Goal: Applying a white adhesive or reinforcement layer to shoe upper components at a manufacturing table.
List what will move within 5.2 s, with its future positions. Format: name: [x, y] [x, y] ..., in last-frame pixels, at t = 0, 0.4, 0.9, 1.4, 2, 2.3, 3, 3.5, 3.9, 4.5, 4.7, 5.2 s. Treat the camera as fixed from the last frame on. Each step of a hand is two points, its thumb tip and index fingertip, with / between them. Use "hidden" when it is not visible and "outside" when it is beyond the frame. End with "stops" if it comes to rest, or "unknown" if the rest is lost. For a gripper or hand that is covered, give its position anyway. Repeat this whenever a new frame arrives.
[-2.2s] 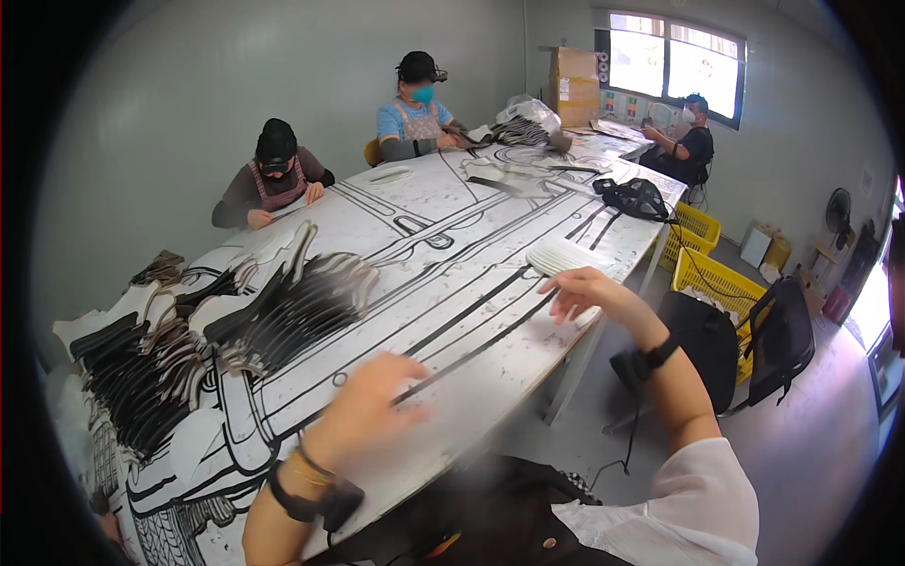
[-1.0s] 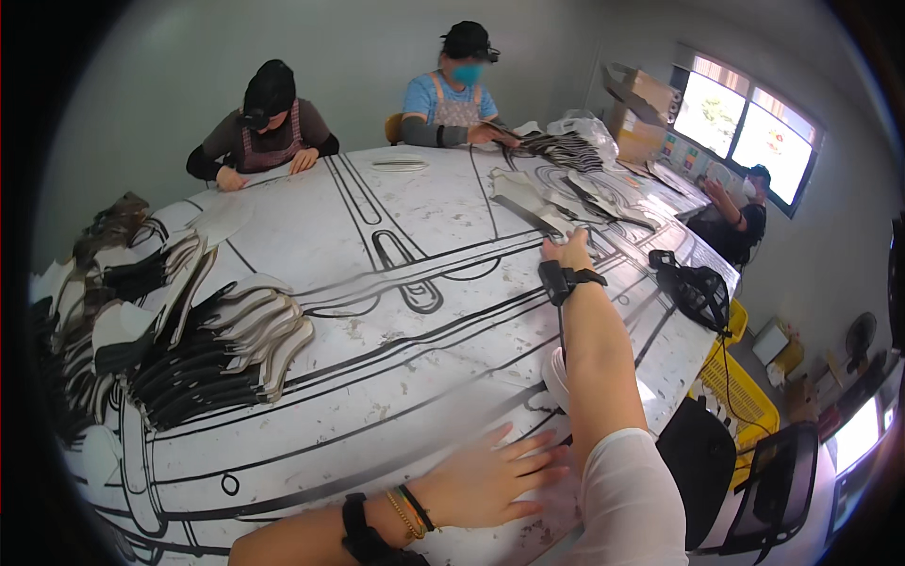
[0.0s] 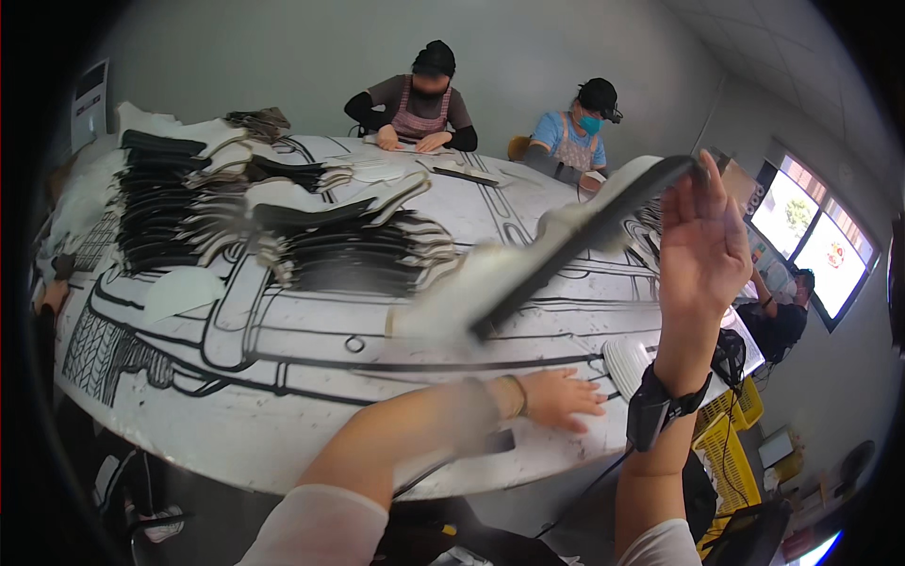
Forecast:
beige shoe upper with black padded collar: [544, 262] [503, 399] [380, 426] [328, 338] [368, 348] [359, 318] [329, 284] [336, 317] [333, 323] [341, 360] [358, 363] [364, 383]
left hand: [581, 432]/[600, 410] [467, 400]/[471, 394] [288, 328]/[296, 328] [248, 277]/[243, 278] [271, 355]/[276, 342] [268, 353]/[281, 316] [243, 307]/[261, 292] [263, 318]/[273, 313] [242, 311]/[251, 319] [278, 369]/[262, 387] [291, 379]/[275, 385] [280, 366]/[261, 387]
right hand: [741, 205]/[714, 164] [680, 214]/[659, 240] [374, 268]/[362, 303] [395, 341]/[410, 348] [435, 333]/[418, 308] [434, 318]/[428, 290] [463, 291]/[430, 305] [421, 342]/[410, 356] [420, 355]/[425, 353] [403, 374]/[416, 343] [455, 398]/[441, 357] [488, 287]/[501, 321]

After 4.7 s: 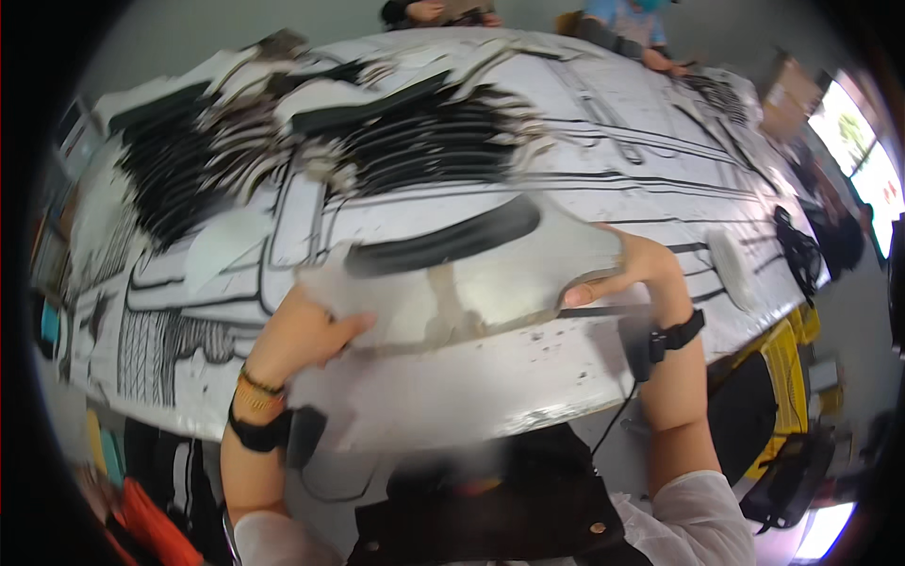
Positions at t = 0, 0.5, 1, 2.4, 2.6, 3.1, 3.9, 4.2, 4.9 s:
beige shoe upper with black padded collar: [444, 277] [454, 299] stops
white half-oval reinforcement sheet: [226, 245] hidden hidden hidden hidden [219, 196] [367, 272] [363, 255] [396, 320]
left hand: [368, 317]/[349, 328] [353, 309]/[334, 338] [470, 142]/[445, 157] unknown
right hand: [572, 306]/[543, 256] [583, 169]/[595, 206] [450, 238]/[439, 236] [511, 237]/[481, 207] [514, 227]/[486, 196] [477, 236]/[453, 215] [461, 316]/[447, 366] [454, 308]/[458, 342] [460, 372]/[465, 358]

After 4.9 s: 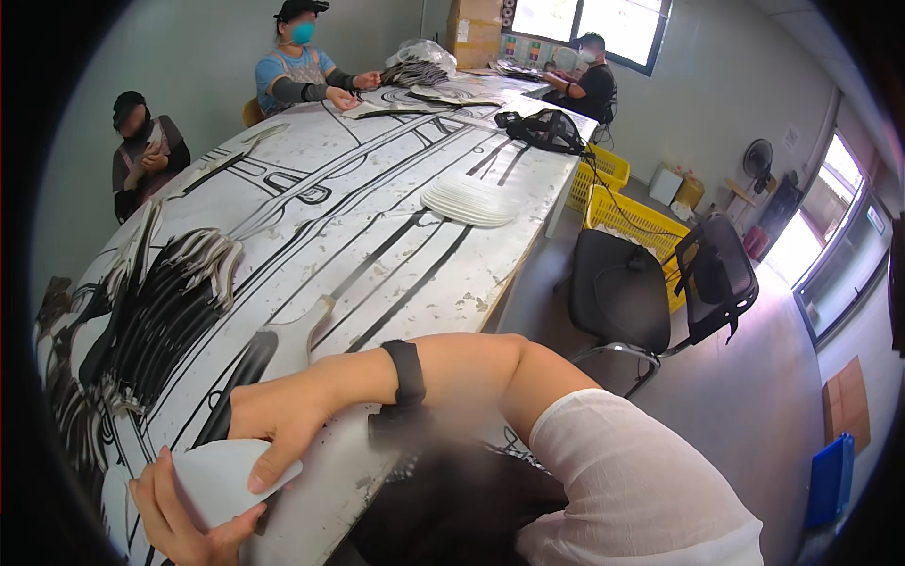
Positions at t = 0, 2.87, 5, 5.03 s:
beige shoe upper with black padded collar: [271, 379] [271, 379] [263, 432] [262, 437]
white half-oval reinforcement sheet: [226, 478] [153, 432] [217, 354] [216, 349]
left hand: [245, 505]/[155, 453] [133, 485]/[122, 462] [222, 497]/[193, 484] [216, 492]/[191, 478]
right hand: [259, 493]/[271, 476] [208, 411]/[218, 389] [232, 312]/[239, 336] [232, 310]/[239, 334]

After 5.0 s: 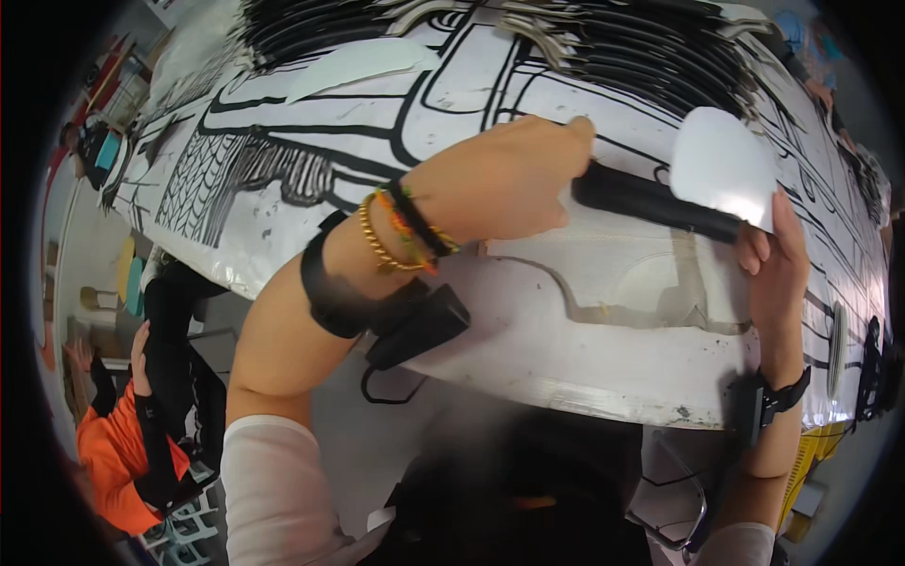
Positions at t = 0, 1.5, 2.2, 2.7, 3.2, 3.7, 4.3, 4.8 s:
beige shoe upper with black padded collar: [667, 260] [631, 236] stops
white half-oval reinforcement sheet: [723, 167] [672, 179] [655, 263] [646, 256] [642, 262] [640, 268] stops
left hand: [558, 211]/[554, 168] [635, 117]/[623, 126] [649, 211]/[623, 213] [624, 252]/[593, 213] [621, 264]/[591, 224] [623, 271]/[590, 232] [605, 268]/[590, 228] [598, 266]/[582, 222]
right hand: [782, 192]/[758, 201] [783, 227]/[729, 232] [741, 231]/[718, 260] [701, 277]/[710, 230] [702, 283]/[717, 253] [700, 292]/[708, 271] [688, 298]/[690, 280] [700, 275]/[704, 258]

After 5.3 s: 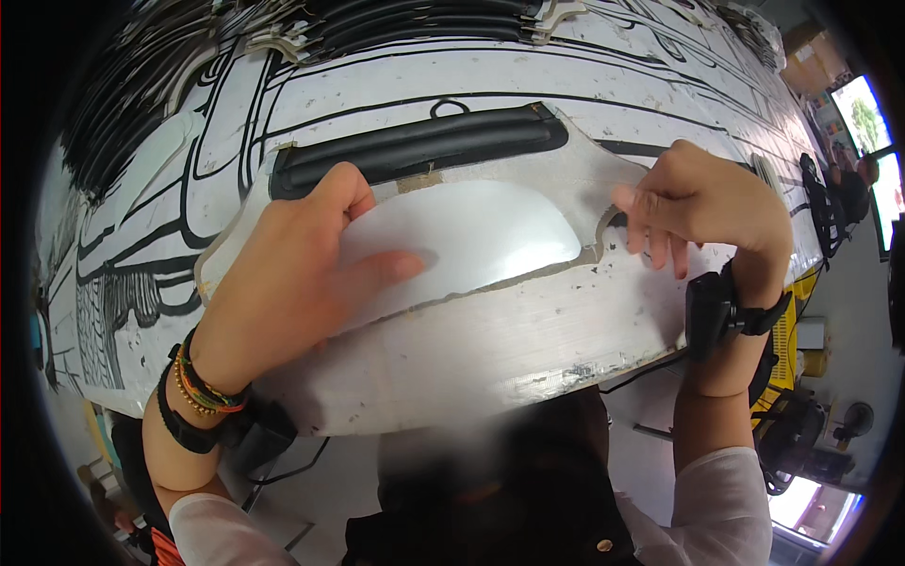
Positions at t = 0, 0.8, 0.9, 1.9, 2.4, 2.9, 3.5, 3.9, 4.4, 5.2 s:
beige shoe upper with black padded collar: [427, 205] [403, 185] [406, 190] [415, 203] [406, 197] [420, 171] [424, 185] [421, 196] [457, 227] [433, 234]
white half-oval reinforcement sheet: [445, 241] [424, 218] [427, 220] [433, 239] [409, 241] [416, 221] [449, 225] [439, 235] [487, 272] [454, 290]
left hand: [400, 256]/[355, 226] [404, 233]/[352, 221] [409, 239]/[351, 225] [400, 253]/[357, 234] [383, 263]/[375, 223] [389, 245]/[360, 227] [417, 233]/[378, 215] [413, 245]/[371, 231] [461, 273]/[412, 257] [431, 276]/[408, 248]
right hand: [618, 194]/[654, 240] [544, 164]/[598, 217] [552, 170]/[593, 213] [572, 220]/[618, 244] [504, 230]/[511, 238] [451, 287]/[482, 269] [526, 245]/[514, 229] [523, 233]/[495, 206] [547, 131]/[553, 219] [449, 197]/[468, 233]

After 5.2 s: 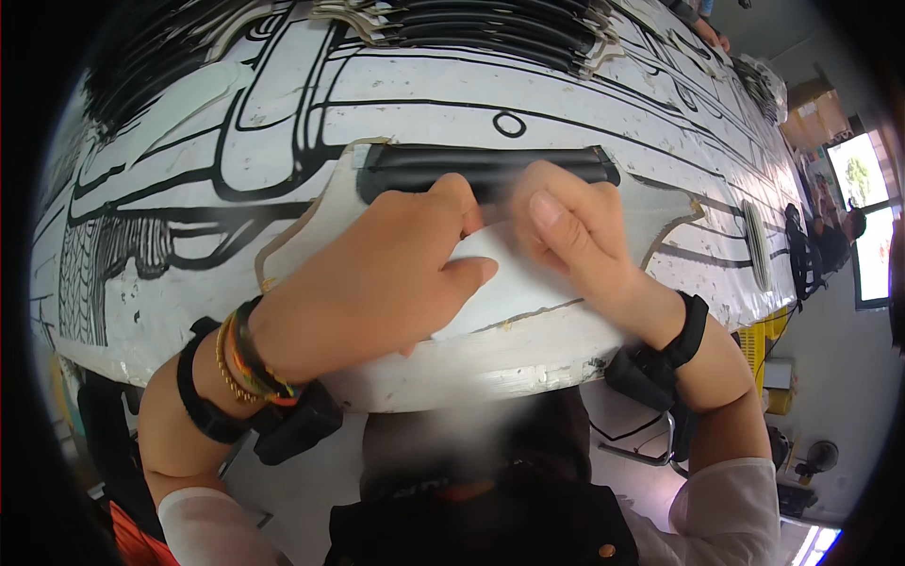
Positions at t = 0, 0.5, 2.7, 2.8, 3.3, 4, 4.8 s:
beige shoe upper with black padded collar: [488, 229] [486, 226] [531, 179] [530, 179] [532, 185] [526, 186] [532, 195]
white half-oval reinforcement sheet: [509, 280] [483, 287] [510, 212] [510, 212] [503, 219] [490, 221] [501, 232]
left hand: [488, 265]/[461, 238] [481, 253]/[450, 258] [463, 197]/[436, 233] [463, 197]/[434, 237] [461, 200]/[427, 234] [441, 210]/[378, 244] [392, 257]/[323, 302]
right hand: [530, 198]/[527, 232] [496, 228]/[495, 216] [505, 191]/[533, 176] [505, 192]/[533, 176] [501, 192]/[515, 178] [509, 201]/[511, 198] [544, 253]/[544, 244]

